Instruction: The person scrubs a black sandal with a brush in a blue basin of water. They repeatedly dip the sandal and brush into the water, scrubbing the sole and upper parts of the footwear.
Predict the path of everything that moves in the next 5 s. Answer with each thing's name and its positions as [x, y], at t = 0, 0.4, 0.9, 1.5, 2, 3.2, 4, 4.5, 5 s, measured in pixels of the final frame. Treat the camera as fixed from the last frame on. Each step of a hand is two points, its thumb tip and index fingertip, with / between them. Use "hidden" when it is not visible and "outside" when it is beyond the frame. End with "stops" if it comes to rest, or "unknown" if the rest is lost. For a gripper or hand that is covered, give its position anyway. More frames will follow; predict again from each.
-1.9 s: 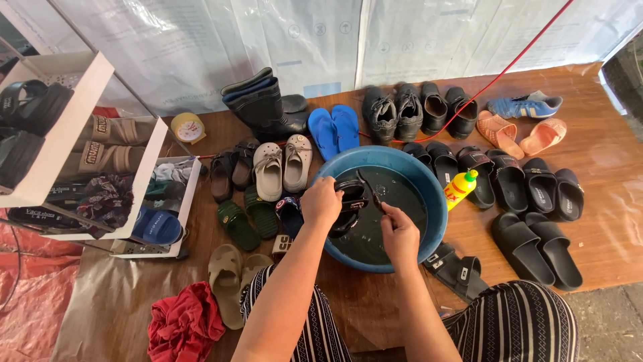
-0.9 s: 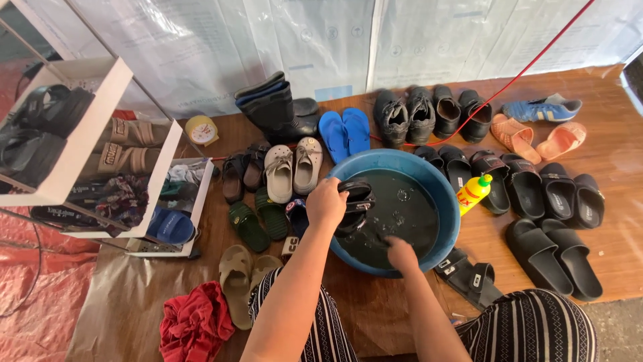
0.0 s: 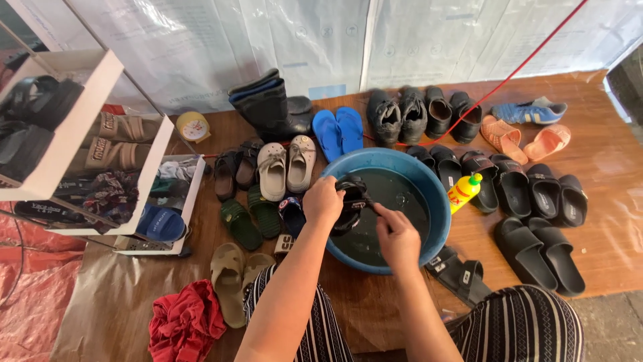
black toothbrush-style scrub brush: [370, 202] [374, 194] [370, 199] [374, 195] [378, 195] [366, 195] [382, 195] [375, 199] [387, 238]
right hand: [381, 220]/[374, 206] [391, 217]/[385, 203] [383, 220]/[377, 206] [387, 218]/[384, 204] [382, 218]/[374, 207] [379, 220]/[376, 206] [391, 223]/[389, 207] [382, 221]/[380, 206] [389, 248]/[385, 240]

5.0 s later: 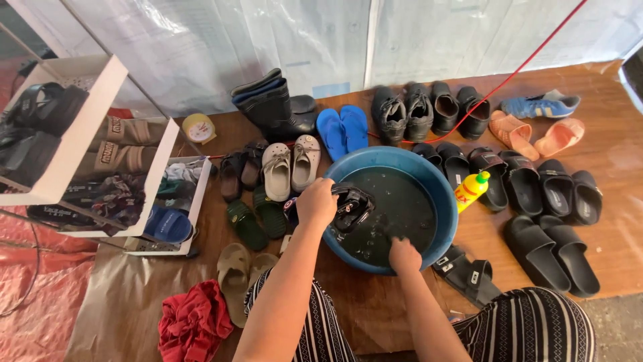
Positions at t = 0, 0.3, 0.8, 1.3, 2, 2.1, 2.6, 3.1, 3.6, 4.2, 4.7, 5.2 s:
black two-strap sandal: [351, 206] [345, 205] [348, 205] [349, 204] [352, 203] [352, 204] [343, 188] [335, 182] [345, 185] [349, 193] [346, 195] [347, 188]
black toothbrush-style scrub brush: [394, 238] [380, 204] [375, 207] [374, 203] [388, 208] [389, 225] [391, 204] [352, 205] [352, 210] [357, 212] [359, 212] [378, 212]
left hand: [336, 193]/[331, 189] [333, 192]/[329, 190] [332, 192]/[327, 186] [333, 191]/[327, 184] [333, 188]/[327, 184] [331, 190]/[325, 185] [327, 184]/[308, 184] [328, 181]/[321, 185] [334, 184]/[327, 186] [335, 186]/[321, 183] [330, 187]/[316, 181] [323, 185]/[318, 181]
right hand: [396, 249]/[392, 241] [392, 229]/[389, 214] [388, 231]/[385, 219] [387, 230]/[385, 218] [397, 231]/[396, 221] [399, 239]/[397, 231] [398, 231]/[396, 216] [369, 232]/[365, 216] [369, 232]/[363, 219] [372, 230]/[366, 220] [386, 226]/[377, 216] [397, 228]/[392, 219]

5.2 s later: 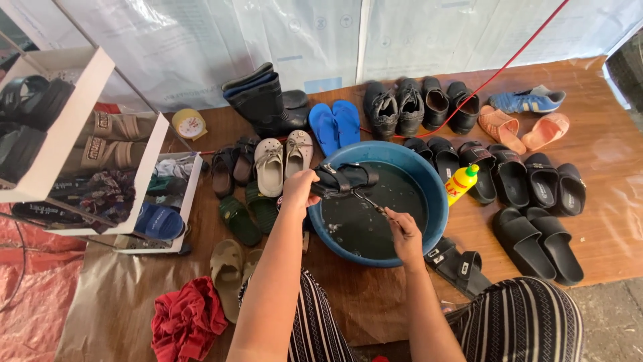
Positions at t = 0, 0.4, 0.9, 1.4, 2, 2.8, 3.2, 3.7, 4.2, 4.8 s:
black two-strap sandal: [342, 180] [358, 199] [364, 211] [363, 199] [333, 178] [341, 189] [338, 178] [336, 174] [336, 171] [331, 179]
black toothbrush-style scrub brush: [372, 203] [367, 189] [382, 187] [404, 175] [379, 209] [363, 203] [358, 199] [374, 200] [383, 198] [382, 226]
left hand: [317, 177]/[312, 174] [343, 189]/[332, 182] [359, 217]/[358, 198] [345, 204]/[344, 192] [323, 188]/[315, 177] [329, 193]/[322, 181] [329, 188]/[321, 177] [328, 187]/[320, 175] [326, 184]/[317, 173] [323, 189]/[313, 176]
right hand: [391, 219]/[386, 210] [361, 215]/[362, 205] [370, 213]/[370, 213] [405, 199]/[393, 199] [390, 230]/[388, 219] [376, 214]/[373, 210] [367, 219]/[366, 216] [385, 218]/[384, 214] [394, 221]/[393, 214] [395, 238]/[394, 235]

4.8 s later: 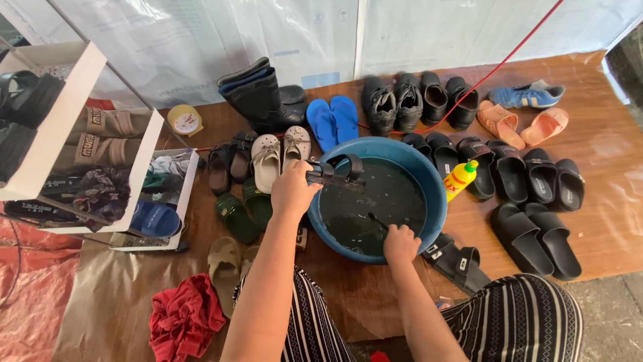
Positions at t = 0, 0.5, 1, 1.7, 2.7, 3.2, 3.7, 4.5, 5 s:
black two-strap sandal: [328, 176] [330, 182] [333, 187] [334, 183] [335, 176] [333, 180] [328, 189] [336, 180] [338, 176]
black toothbrush-style scrub brush: [380, 222] [363, 205] [363, 203] [368, 204] [376, 197] [380, 204] [375, 202] [362, 195] [371, 196]
left hand: [319, 186]/[309, 173] [318, 188]/[311, 176] [324, 193]/[320, 181] [323, 191]/[317, 179] [326, 179]/[312, 179] [324, 182]/[311, 181] [325, 187]/[318, 181] [329, 182]/[322, 173] [327, 179]/[320, 172]
right hand: [393, 234]/[392, 232] [384, 217]/[377, 204] [380, 214]/[377, 208] [386, 216]/[383, 209] [383, 222]/[382, 213] [397, 227]/[394, 222] [389, 224]/[386, 215] [371, 217]/[369, 208] [380, 218]/[378, 208]

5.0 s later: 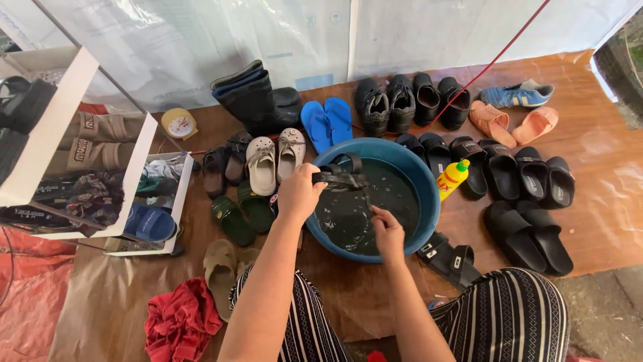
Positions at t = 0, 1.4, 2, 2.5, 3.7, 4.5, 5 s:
black two-strap sandal: [333, 177] [336, 200] [329, 185] [332, 188] [327, 184] [315, 193] [313, 194]
black toothbrush-style scrub brush: [366, 197] [347, 170] [346, 208] [369, 199] [364, 198] [372, 198] [372, 201]
left hand: [322, 181]/[315, 174] [345, 194]/[348, 186] [324, 172]/[323, 178] [327, 170]/[330, 179] [321, 171]/[323, 178] [330, 174]/[326, 183] [332, 174]/[328, 189]
right hand: [375, 218]/[373, 208] [351, 191]/[352, 198] [362, 220]/[359, 206] [378, 213]/[377, 199] [381, 208]/[375, 198] [394, 209]/[385, 200] [398, 209]/[387, 201]

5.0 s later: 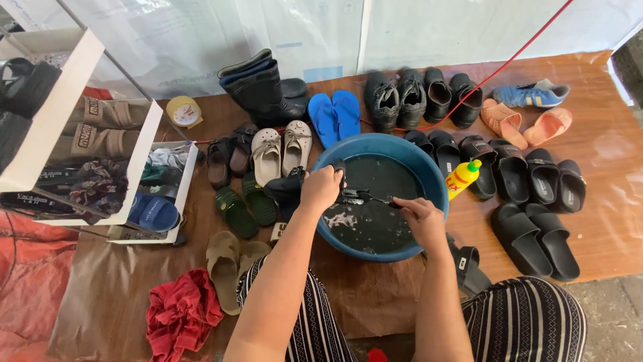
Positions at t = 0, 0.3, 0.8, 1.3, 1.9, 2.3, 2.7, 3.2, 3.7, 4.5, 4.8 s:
black two-strap sandal: [320, 189] [321, 188] [320, 186] [326, 183] [330, 184] [326, 185] [330, 184] [332, 181] [335, 171] [369, 197] [350, 189]
black toothbrush-style scrub brush: [380, 199] [373, 201] [369, 233] [360, 194] [380, 186] [393, 183] [391, 190] [393, 180] [404, 174] [393, 182] [369, 192]
left hand: [340, 169]/[335, 185] [344, 170]/[337, 185] [326, 164]/[326, 179] [327, 164]/[329, 175] [340, 169]/[336, 180] [339, 166]/[334, 180] [335, 163]/[333, 175] [336, 157]/[344, 163] [346, 157]/[339, 162] [375, 191]/[370, 191] [354, 179]/[356, 172]
right hand: [406, 208]/[395, 199] [392, 210]/[386, 200] [383, 237]/[377, 236] [389, 197]/[373, 188] [410, 192]/[395, 184] [421, 195]/[407, 183] [406, 202]/[401, 191] [406, 198]/[402, 187] [409, 204]/[408, 187] [394, 205]/[396, 185] [371, 220]/[371, 200]

